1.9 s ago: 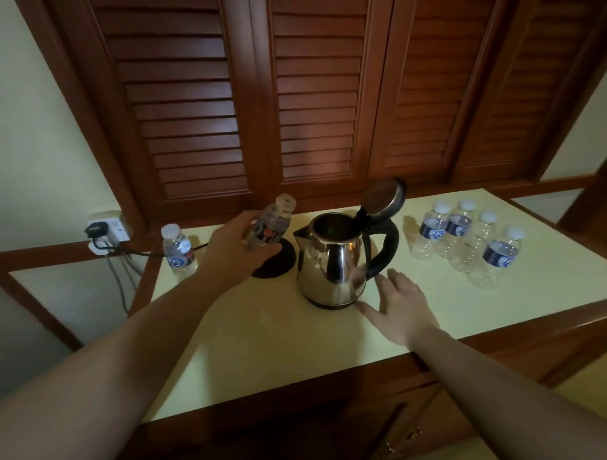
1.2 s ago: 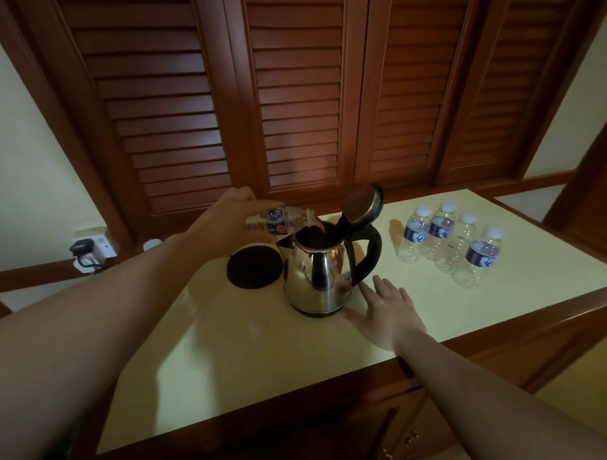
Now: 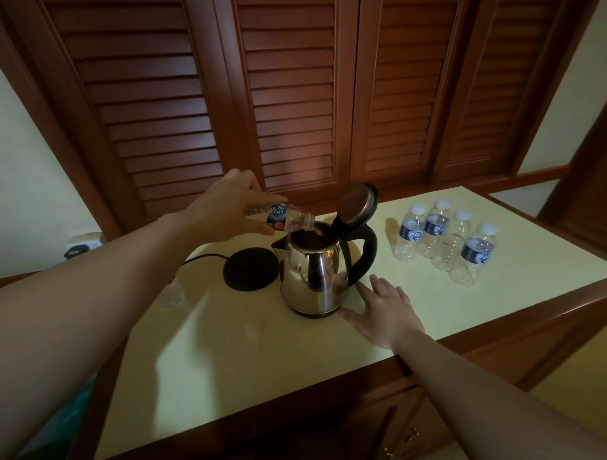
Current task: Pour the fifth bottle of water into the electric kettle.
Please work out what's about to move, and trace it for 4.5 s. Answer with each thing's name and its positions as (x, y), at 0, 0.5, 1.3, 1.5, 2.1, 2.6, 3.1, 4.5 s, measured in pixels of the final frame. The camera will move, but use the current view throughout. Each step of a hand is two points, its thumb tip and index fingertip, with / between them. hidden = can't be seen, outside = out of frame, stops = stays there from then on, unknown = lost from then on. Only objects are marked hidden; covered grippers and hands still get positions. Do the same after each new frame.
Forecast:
small clear water bottle with blue label: (277, 215) (280, 212) (291, 211) (293, 211) (244, 254) (204, 293) (168, 321) (181, 313)
white plastic bottle cap: (252, 329) (252, 329) (252, 329) (252, 329) hidden hidden (235, 311) (209, 294)
left hand: (274, 230)/(286, 192) (274, 229)/(286, 191) (282, 223)/(306, 193) (284, 222)/(307, 192) (251, 263)/(242, 243) (216, 309)/(205, 287) (186, 338)/(172, 308) (193, 330)/(188, 291)
right hand: (341, 307)/(358, 277) (342, 307)/(359, 277) (344, 307)/(359, 278) (343, 306)/(359, 277) (340, 310)/(352, 292) (256, 328)/(268, 312) (228, 317)/(232, 303) (217, 298)/(221, 296)

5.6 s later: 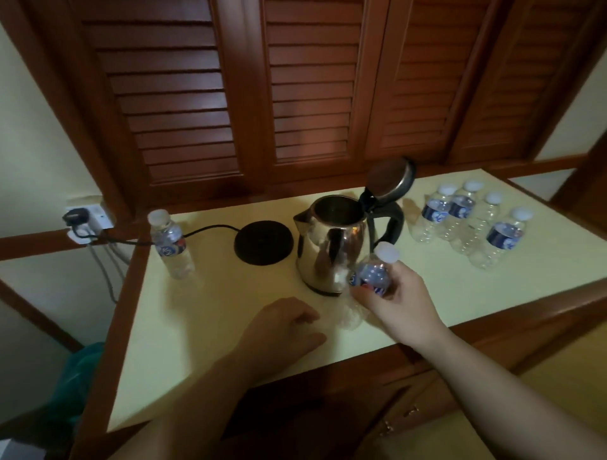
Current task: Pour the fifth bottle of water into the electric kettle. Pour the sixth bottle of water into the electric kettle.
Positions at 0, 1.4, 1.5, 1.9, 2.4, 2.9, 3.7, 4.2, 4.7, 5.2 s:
small clear water bottle with blue label: (367, 284) (454, 230) stops
small clear water bottle with blue label: (172, 246) (172, 246) (172, 246) (172, 246) (172, 246) (170, 242) (219, 287) stops
white plastic bottle cap: (386, 252) (467, 203) stops
white plastic bottle cap: (158, 217) (158, 217) (158, 217) (158, 217) (158, 217) (160, 216) (206, 256) (208, 256) (210, 254) (238, 253)
left hand: (326, 338)/(317, 319) (393, 327)/(394, 301) (391, 325)/(393, 301) (344, 324)/(344, 304) (216, 306)/(196, 284) (198, 241)/(163, 228) (238, 300)/(219, 273) (238, 300)/(221, 275) stops
right hand: (354, 291)/(357, 275) (436, 256)/(463, 248) (430, 260)/(460, 252) (372, 292)/(379, 304) (239, 310)/(244, 277) (234, 303)/(243, 272) (195, 270)/(211, 257) (196, 270)/(218, 247) (201, 272)/(192, 244) (236, 252)/(240, 253)

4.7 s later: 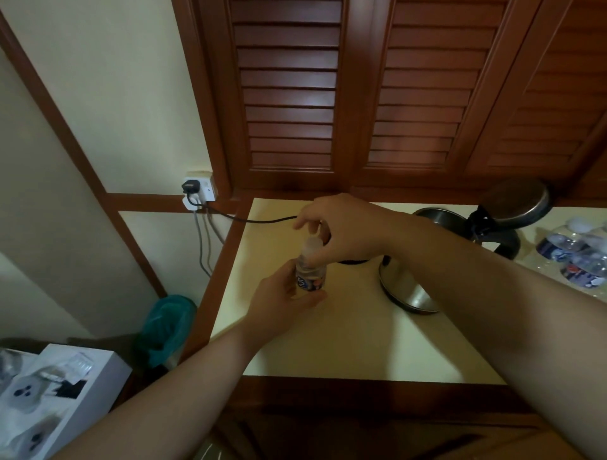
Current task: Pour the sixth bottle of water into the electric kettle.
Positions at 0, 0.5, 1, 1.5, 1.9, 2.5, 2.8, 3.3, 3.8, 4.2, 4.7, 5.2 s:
small clear water bottle with blue label: (310, 275) (309, 276) (314, 268) (357, 227) (378, 206) (388, 203) (390, 202) (391, 198) (391, 194) (391, 194) (395, 197) (403, 196)
white plastic bottle cap: (314, 243) (334, 247) (339, 266) (344, 283) (348, 297) stops
left hand: (323, 293)/(313, 266) (323, 295)/(313, 265) (326, 289)/(321, 261) (370, 249)/(363, 220) (380, 229)/(384, 194) (383, 220)/(398, 180) (386, 217)/(403, 175) (386, 210)/(407, 170) (386, 206)/(408, 168) (389, 214)/(410, 168) (393, 221)/(413, 174) (403, 223)/(420, 174)
right hand: (302, 257)/(294, 229) (329, 246)/(331, 247) (370, 322)/(368, 299) (444, 311)/(466, 290) stops

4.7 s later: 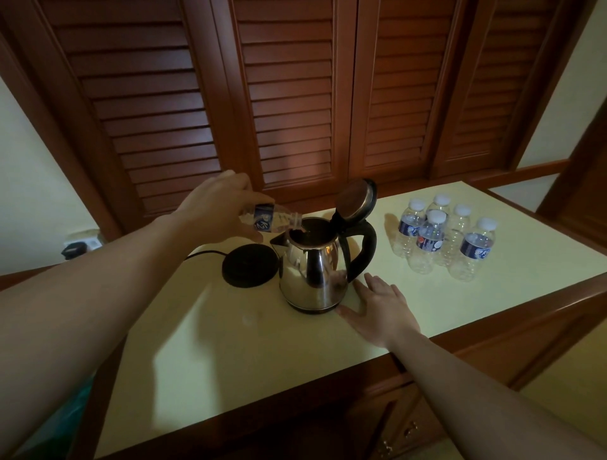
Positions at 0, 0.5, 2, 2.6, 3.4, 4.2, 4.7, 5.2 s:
small clear water bottle with blue label: (265, 217) (271, 215) (274, 217) (203, 282) (165, 319) (176, 315) (177, 316) (209, 303)
white plastic bottle cap: (249, 320) (249, 320) (249, 320) (249, 320) (208, 288) (218, 295) (214, 300) (233, 280)
left hand: (266, 239)/(274, 194) (273, 239)/(280, 193) (269, 234)/(285, 195) (223, 294)/(207, 274) (187, 334)/(177, 300) (202, 331)/(194, 286) (201, 333)/(201, 288) (232, 316)/(226, 285)
right hand: (339, 304)/(357, 275) (339, 304)/(356, 275) (339, 305)/(355, 276) (295, 337)/(308, 338) (211, 284)/(213, 279) (221, 286)/(233, 302) (220, 299)/(226, 299) (241, 277)/(250, 301)

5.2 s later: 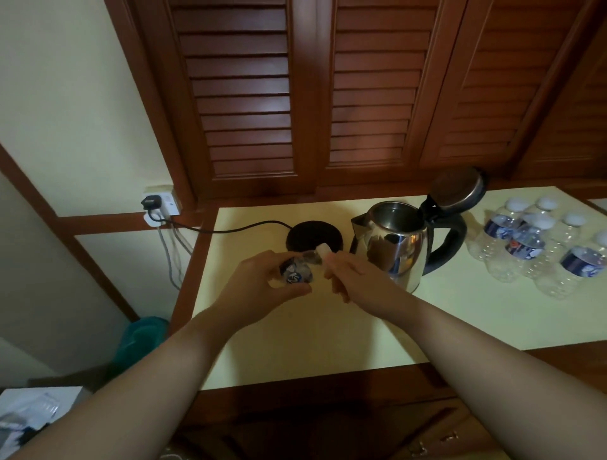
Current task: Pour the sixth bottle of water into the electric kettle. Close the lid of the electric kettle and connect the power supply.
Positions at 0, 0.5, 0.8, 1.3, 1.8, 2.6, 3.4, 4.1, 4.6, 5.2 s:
small clear water bottle with blue label: (297, 271) (381, 291) (476, 285) (556, 278) (551, 270) stops
steel electric kettle with black handle and hinged lid: (394, 247) (394, 247) (394, 247) (394, 247) (394, 247) (394, 247) (392, 253) (391, 253) (388, 251) (328, 203)
white plastic bottle cap: (323, 252) (406, 266) (508, 259) (586, 250) (576, 243) stops
left hand: (308, 288)/(302, 257) (388, 312)/(386, 279) (426, 334)/(421, 319) (453, 339)/(459, 312) (448, 338)/(454, 315) (386, 302)/(371, 298) (388, 274)/(370, 227) (383, 276)/(367, 232) (389, 274)/(368, 225) (327, 220)/(312, 180)
right hand: (327, 251)/(326, 277) (388, 292)/(392, 294) (481, 278)/(487, 288) (536, 280)/(566, 276) (523, 292)/(573, 286) (457, 241)/(467, 224) (385, 218)/(382, 194) (407, 227)/(426, 177) (417, 257)/(438, 207) (350, 198)/(373, 158)

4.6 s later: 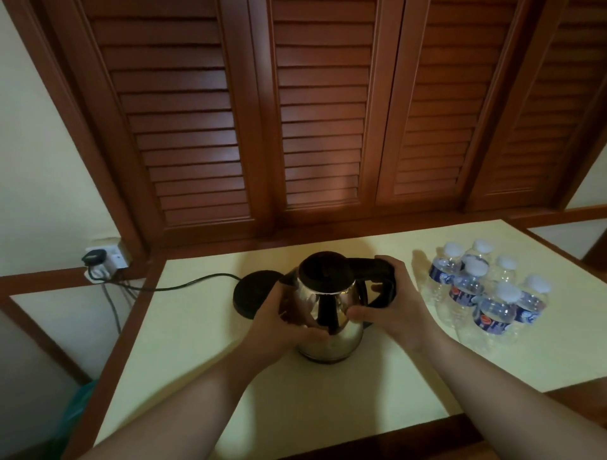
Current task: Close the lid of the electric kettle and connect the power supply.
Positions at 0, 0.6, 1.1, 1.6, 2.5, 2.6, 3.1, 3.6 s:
steel electric kettle with black handle and hinged lid: (327, 308) (266, 259) (256, 262) (259, 269) stops
left hand: (327, 335)/(307, 281) (263, 277)/(248, 236) (253, 276)/(237, 240) (256, 283)/(242, 244) (250, 285)/(240, 251) (251, 285)/(240, 250) (254, 284)/(238, 251) (249, 305)/(221, 264)
right hand: (350, 317)/(373, 259) (284, 255)/(308, 211) (267, 257)/(295, 216) (274, 262)/(298, 225) (275, 263)/(300, 220) (276, 266)/(302, 220) (282, 266)/(296, 220) (292, 275)/(323, 227)

